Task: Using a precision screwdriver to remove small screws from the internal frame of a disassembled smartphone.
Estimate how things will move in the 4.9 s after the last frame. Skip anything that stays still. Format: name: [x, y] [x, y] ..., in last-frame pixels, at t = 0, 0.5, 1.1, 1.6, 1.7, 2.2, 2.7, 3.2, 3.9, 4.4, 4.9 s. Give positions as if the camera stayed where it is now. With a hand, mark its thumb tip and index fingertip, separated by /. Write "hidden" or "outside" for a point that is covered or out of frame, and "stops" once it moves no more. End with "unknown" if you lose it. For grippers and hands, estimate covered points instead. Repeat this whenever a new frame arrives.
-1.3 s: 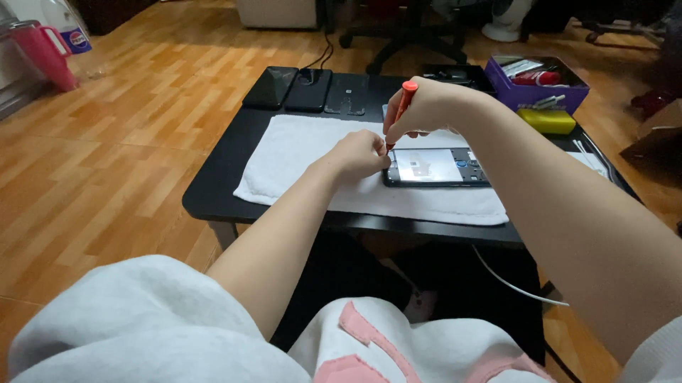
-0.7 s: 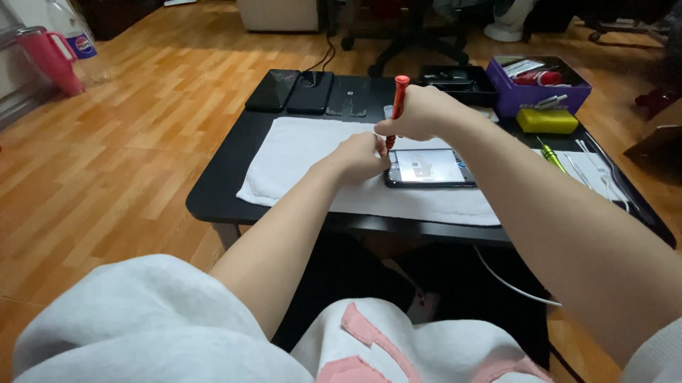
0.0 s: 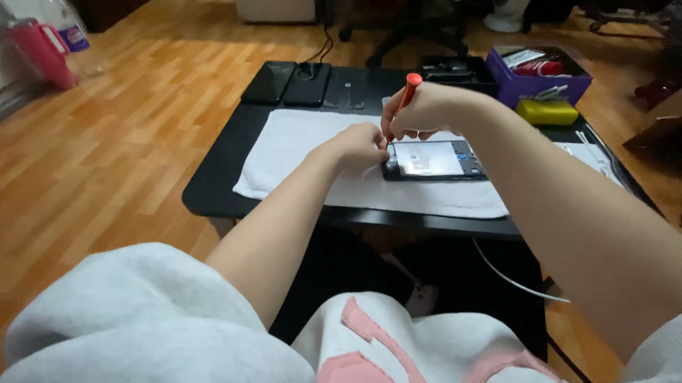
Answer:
red precision screwdriver: [403, 105] [453, 114] [463, 117] [455, 121] [454, 121] [457, 111] [423, 116] [415, 118] [398, 113] stops
left hand: [389, 158]/[382, 160] [385, 154]/[384, 160] [394, 118]/[395, 118] [393, 108]/[393, 109] [392, 109]/[393, 108] [370, 138]/[379, 128] [380, 147]/[383, 142] stops
right hand: [399, 138]/[384, 136] [430, 126]/[427, 113] [436, 116]/[440, 114] [429, 124]/[430, 118] [428, 124]/[430, 120] [435, 105]/[430, 121] [405, 110]/[403, 133] [394, 118]/[395, 135] [362, 110]/[378, 141] [377, 144]/[382, 148] [364, 109]/[383, 147]

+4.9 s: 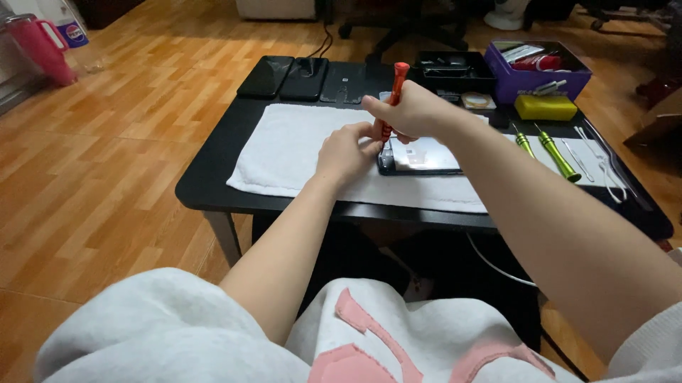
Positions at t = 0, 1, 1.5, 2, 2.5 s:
red precision screwdriver: [392, 104] [402, 109] [404, 111] [399, 112] [402, 123]
left hand: [378, 142]/[384, 138] [378, 145]/[382, 139] [371, 147]/[380, 148] [365, 147]/[379, 155] [361, 145]/[382, 155]
right hand: [362, 100]/[380, 139] [382, 128]/[401, 139] [392, 146]/[380, 137] [378, 123]/[389, 140] [396, 152]/[383, 157]

